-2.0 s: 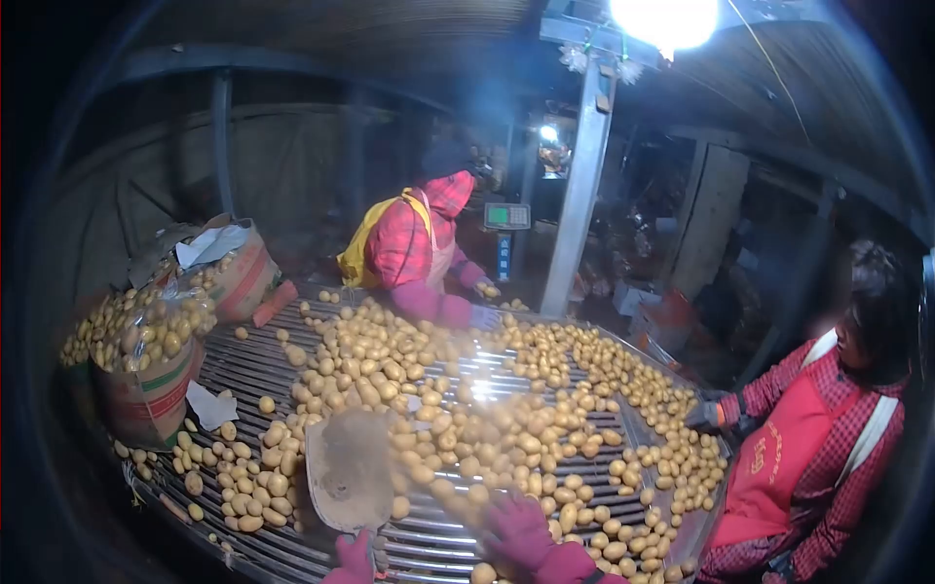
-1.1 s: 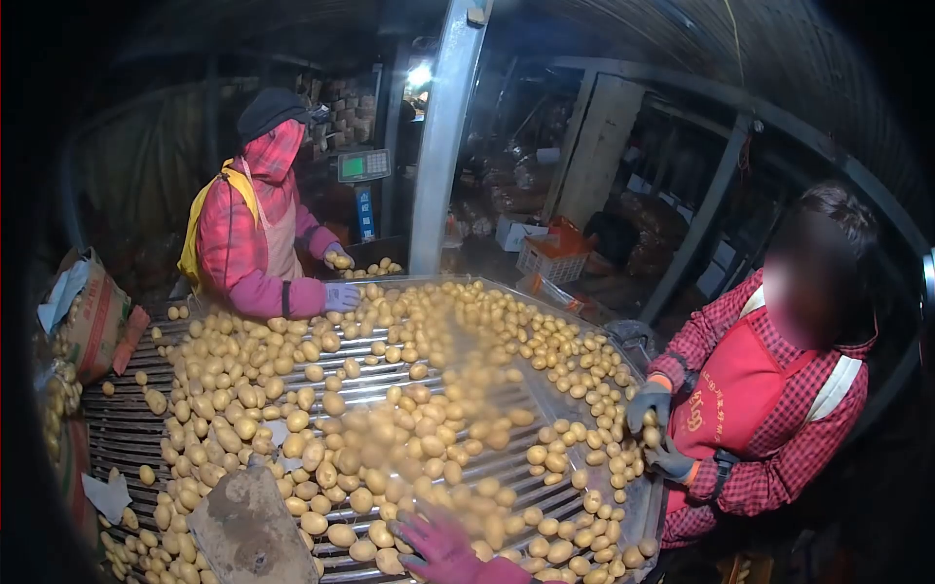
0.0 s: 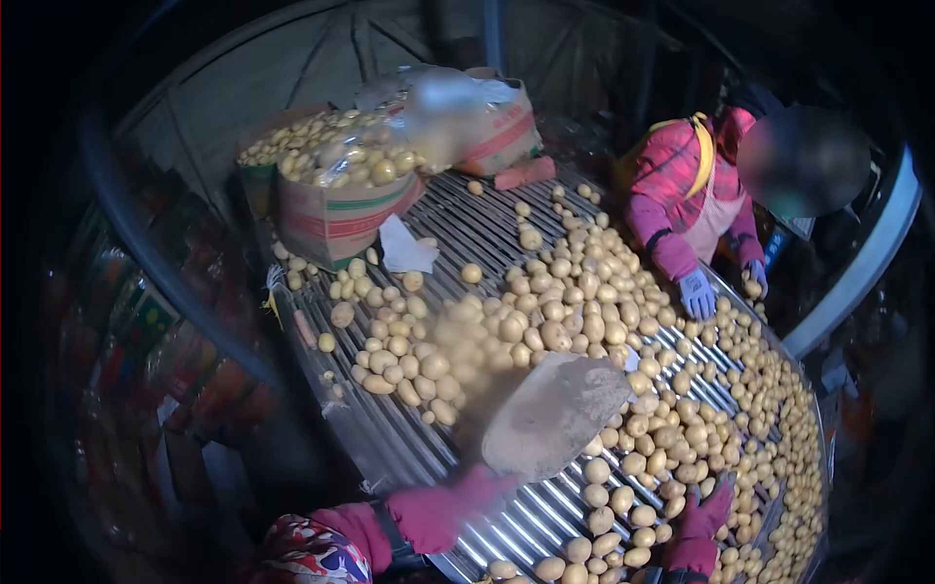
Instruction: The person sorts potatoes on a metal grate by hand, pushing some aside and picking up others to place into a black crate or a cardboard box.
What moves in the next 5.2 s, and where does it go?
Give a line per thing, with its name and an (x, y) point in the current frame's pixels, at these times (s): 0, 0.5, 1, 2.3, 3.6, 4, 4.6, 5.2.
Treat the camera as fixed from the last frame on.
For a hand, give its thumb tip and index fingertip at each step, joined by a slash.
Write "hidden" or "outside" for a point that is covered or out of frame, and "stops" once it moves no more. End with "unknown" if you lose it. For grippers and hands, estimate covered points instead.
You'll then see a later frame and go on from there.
metal scoop: (555, 413) (305, 300) (321, 300) (331, 293) (647, 331) (499, 248) (502, 247) (580, 301)
white paper scrap: (406, 245) (406, 245) (406, 245) (406, 245) (702, 296) (727, 350) stops
left hand: (507, 482)/(510, 482) (304, 357)/(287, 353) (326, 358)/(315, 355) (343, 344)/(332, 340) (596, 373)/(588, 353) (506, 221)/(531, 209) (503, 271)/(503, 264) (554, 360)/(553, 359)

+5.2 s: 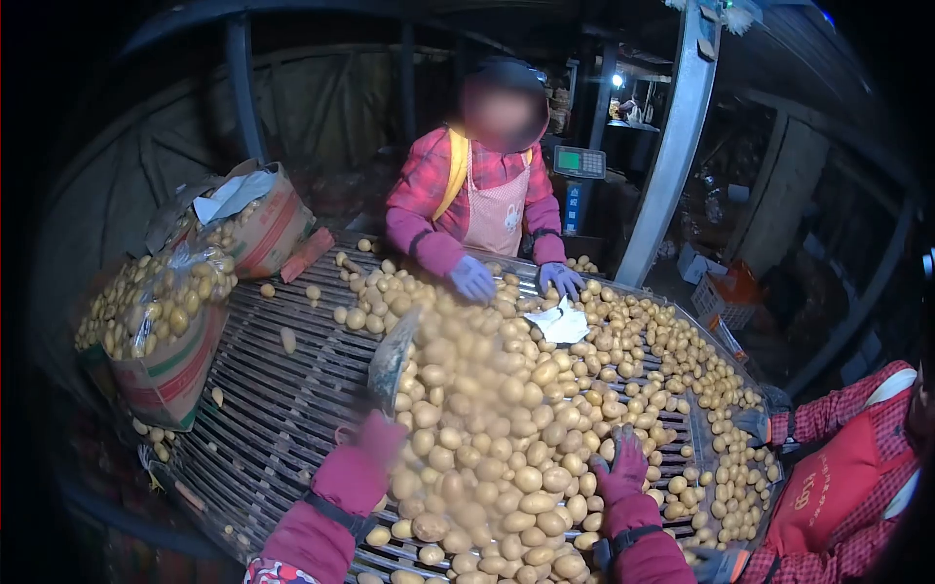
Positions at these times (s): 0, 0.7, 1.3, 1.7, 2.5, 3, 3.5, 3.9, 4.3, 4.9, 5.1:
metal scoop: (392, 358) (236, 455) (218, 489) (225, 494) stops
left hand: (396, 422)/(397, 420) (249, 498)/(251, 493) (233, 521)/(229, 514) (269, 529)/(242, 507) (571, 510)/(595, 469) (625, 548)/(644, 506) outside/(544, 555) (557, 576)/(591, 538) (556, 571)/(580, 537) stops
right hand: (592, 462)/(616, 429) (597, 452)/(616, 415) (650, 374)/(683, 305) outside/(631, 568) outside outside outside outside (613, 576)/(626, 556) outside outside

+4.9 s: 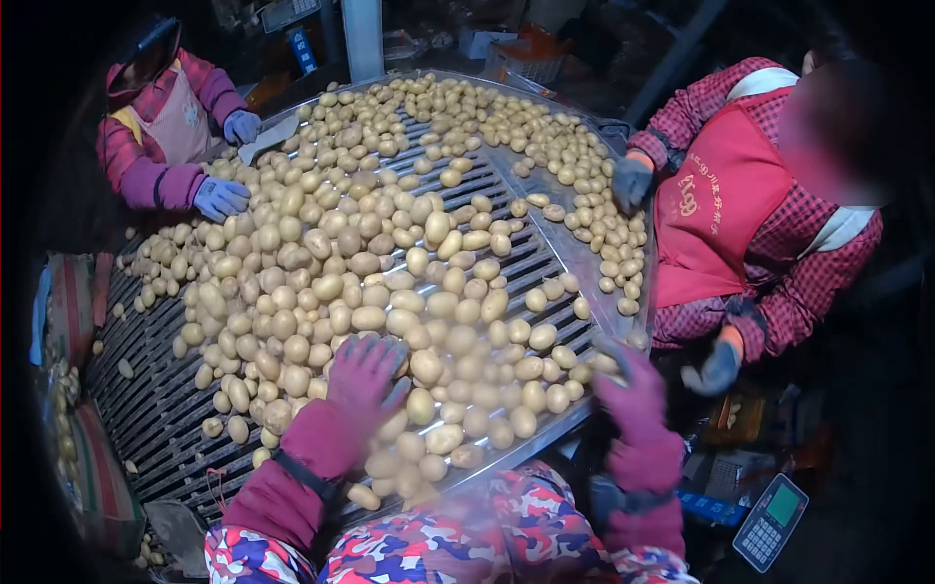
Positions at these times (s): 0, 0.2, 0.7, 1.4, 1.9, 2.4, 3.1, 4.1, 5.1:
left hand: (401, 387)/(398, 348) (405, 386)/(402, 347) (400, 386)/(395, 350) (404, 388)/(398, 351) (406, 389)/(398, 355) (406, 394)/(398, 355) (404, 392)/(397, 354) (407, 389)/(399, 351) (430, 356)/(421, 306)
right hand: (603, 377)/(604, 340) (665, 441)/(670, 421) (448, 348)/(446, 333) (583, 267)/(567, 255) (492, 265)/(502, 240) (480, 270)/(487, 260) (558, 322)/(565, 285) (410, 288)/(408, 246) (514, 401)/(525, 358)

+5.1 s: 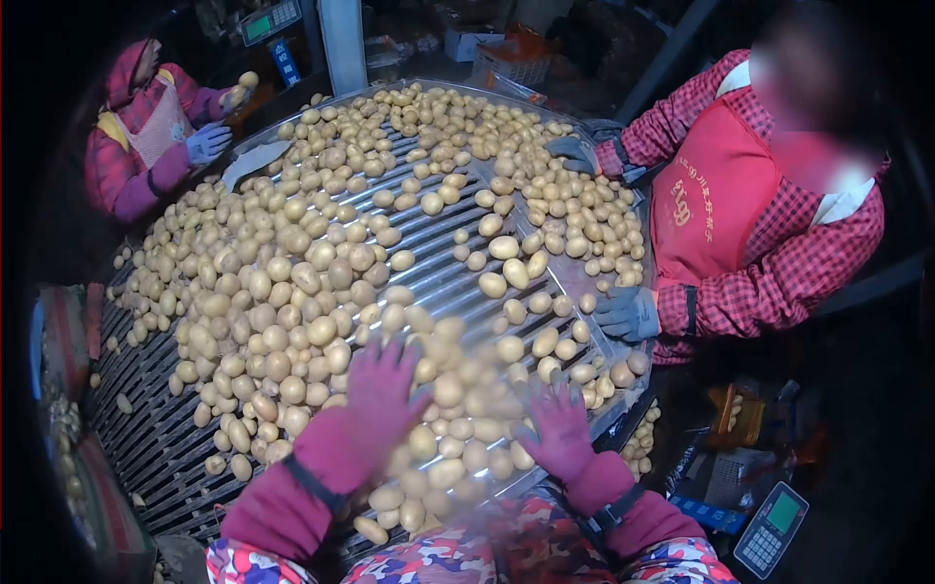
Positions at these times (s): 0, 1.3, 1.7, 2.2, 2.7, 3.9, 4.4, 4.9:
handful of blemished potatoes: hidden hidden hidden hidden (280, 377) (294, 508) (297, 480) (282, 492)
left hand: (428, 391)/(415, 341) (407, 373)/(396, 322) (363, 341)/(360, 286) (372, 274)/(382, 228) (294, 390)/(278, 354) (286, 522)/(299, 474) (284, 476)/(300, 456) (275, 487)/(286, 472)
right hand: (515, 430)/(524, 387) (523, 426)/(533, 383) (520, 423)/(533, 384) (523, 426)/(533, 382) (522, 423)/(535, 384) (315, 383)/(305, 368) (301, 340)/(302, 331) (307, 348)/(319, 335)

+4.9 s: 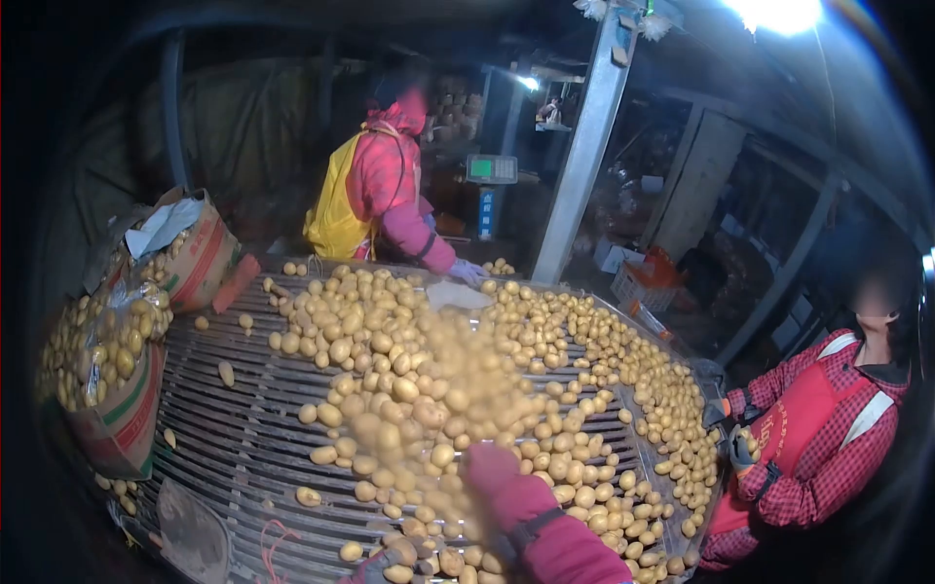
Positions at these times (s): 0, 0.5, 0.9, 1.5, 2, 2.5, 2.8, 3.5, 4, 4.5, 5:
handful of blemished potatoes: (400, 558) (401, 553) (399, 551) (402, 552) (402, 551) (399, 557) (403, 540) (403, 538) (408, 537) (414, 545) (424, 550)
left hand: (397, 551)/(416, 545) (386, 533)/(423, 529) (392, 534)/(420, 525) (390, 538)/(414, 535) (396, 532)/(413, 526) (392, 540)/(418, 535) (383, 524)/(407, 529) (376, 523)/(409, 531) (376, 523)/(412, 529) (426, 553)/(422, 527) (380, 530)/(423, 521)
right hand: (463, 467)/(474, 463) (434, 557)/(429, 531) (452, 487)/(446, 465) (412, 483)/(403, 465) (419, 490)/(416, 475) (416, 553)/(407, 527) (430, 467)/(420, 445) (432, 451)/(438, 434) (435, 456)/(438, 445) (477, 470)/(483, 451) (645, 558)/(630, 531)

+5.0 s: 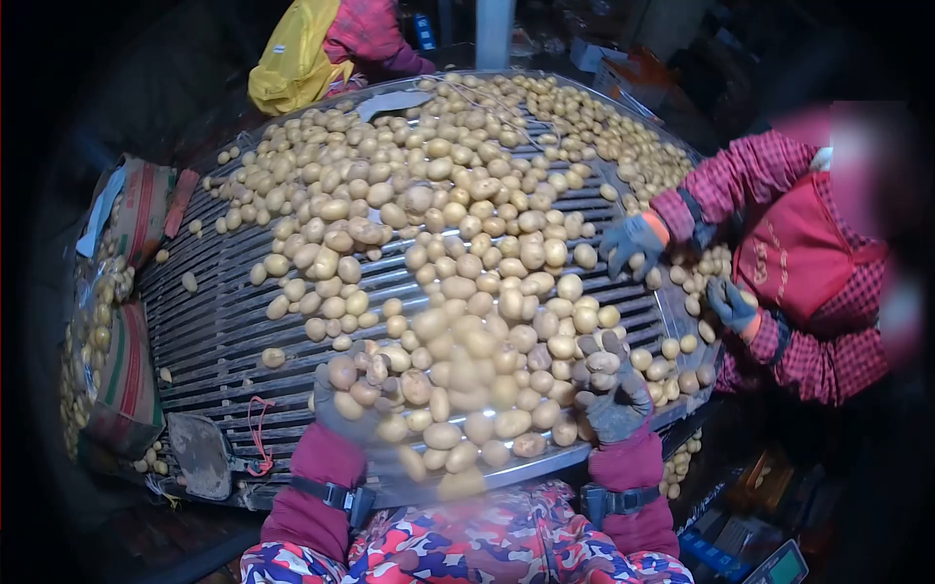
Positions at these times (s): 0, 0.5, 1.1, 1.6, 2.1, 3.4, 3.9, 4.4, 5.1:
handful of blemished potatoes: (370, 380) (374, 387) (367, 387) (443, 463) (542, 552) hidden hidden hidden hidden
left hand: (318, 367)/(364, 345) (338, 358)/(371, 368) (334, 366)/(377, 356) (414, 445)/(472, 422) (537, 523)/(551, 522) (565, 568)/(581, 544) (428, 450)/(452, 420) (431, 454)/(457, 426) (435, 450)/(450, 413)
right hand: (628, 375)/(608, 336) (522, 381)/(539, 360) (488, 374)/(515, 349) (522, 491)/(570, 481) (555, 575)/(591, 551) (554, 559)/(561, 546) (607, 402)/(620, 384) (618, 387)/(634, 369) (522, 359)/(519, 318)

